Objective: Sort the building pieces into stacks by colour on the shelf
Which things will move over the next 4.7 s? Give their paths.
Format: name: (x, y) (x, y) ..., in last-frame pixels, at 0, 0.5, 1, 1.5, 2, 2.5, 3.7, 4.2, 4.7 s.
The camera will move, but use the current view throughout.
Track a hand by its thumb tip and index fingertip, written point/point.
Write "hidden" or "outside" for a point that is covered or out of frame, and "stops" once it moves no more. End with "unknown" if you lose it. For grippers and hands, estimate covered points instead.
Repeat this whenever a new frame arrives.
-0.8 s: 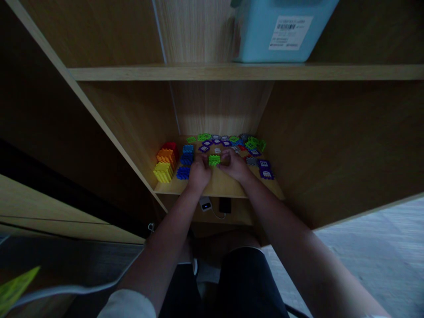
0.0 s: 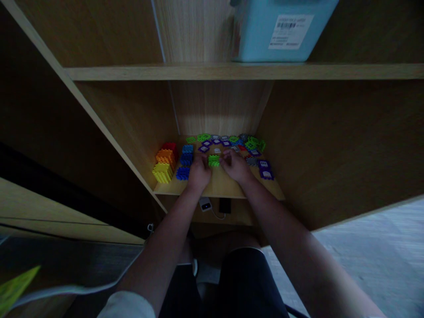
green square building piece: (251, 144) (251, 144) (251, 144) (251, 143) (247, 141) hidden (241, 145) (225, 158) (227, 157)
right hand: (220, 160)/(222, 155) (239, 154)/(239, 150) (239, 154)/(241, 151) (240, 155)/(243, 149) (240, 154)/(243, 151) (244, 153)/(240, 149) (247, 150)/(242, 148) (228, 160)/(228, 158) (228, 160)/(230, 152)

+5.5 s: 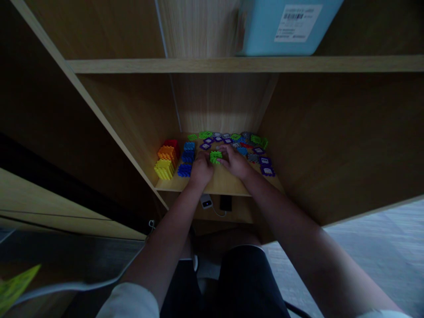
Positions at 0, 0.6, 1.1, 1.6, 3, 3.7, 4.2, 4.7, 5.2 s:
green square building piece: (264, 143) (264, 143) (264, 143) (264, 143) hidden (262, 144) (249, 148) (235, 151) (236, 151)
right hand: (219, 160)/(218, 148) (221, 161)/(221, 149) (220, 163)/(220, 149) (220, 162)/(220, 149) (253, 142)/(256, 141) (249, 148)/(251, 148) (246, 151)/(248, 149) (235, 154)/(234, 150) (236, 153)/(237, 150)

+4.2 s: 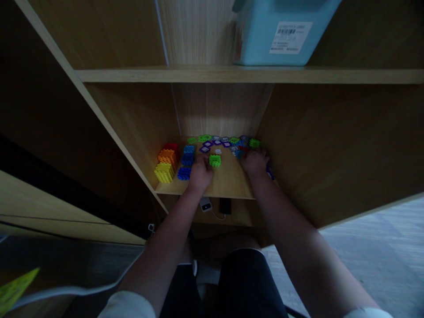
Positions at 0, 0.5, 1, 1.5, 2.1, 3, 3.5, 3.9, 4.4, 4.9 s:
green square building piece: (247, 151) (234, 155) (235, 155) (218, 157) (213, 161) (217, 156) (218, 155) (217, 158) stops
left hand: (207, 163)/(209, 158) (207, 161)/(209, 159) (207, 161)/(209, 159) (216, 160)/(214, 156) (206, 159)/(209, 156) (207, 160)/(210, 157) (208, 161)/(211, 158) stops
right hand: (245, 154)/(247, 152) (234, 157)/(233, 153) (235, 156)/(236, 153) (220, 164)/(216, 161) (215, 170)/(209, 158) (220, 162)/(220, 160) (222, 161)/(222, 157) (220, 163)/(220, 156) stops

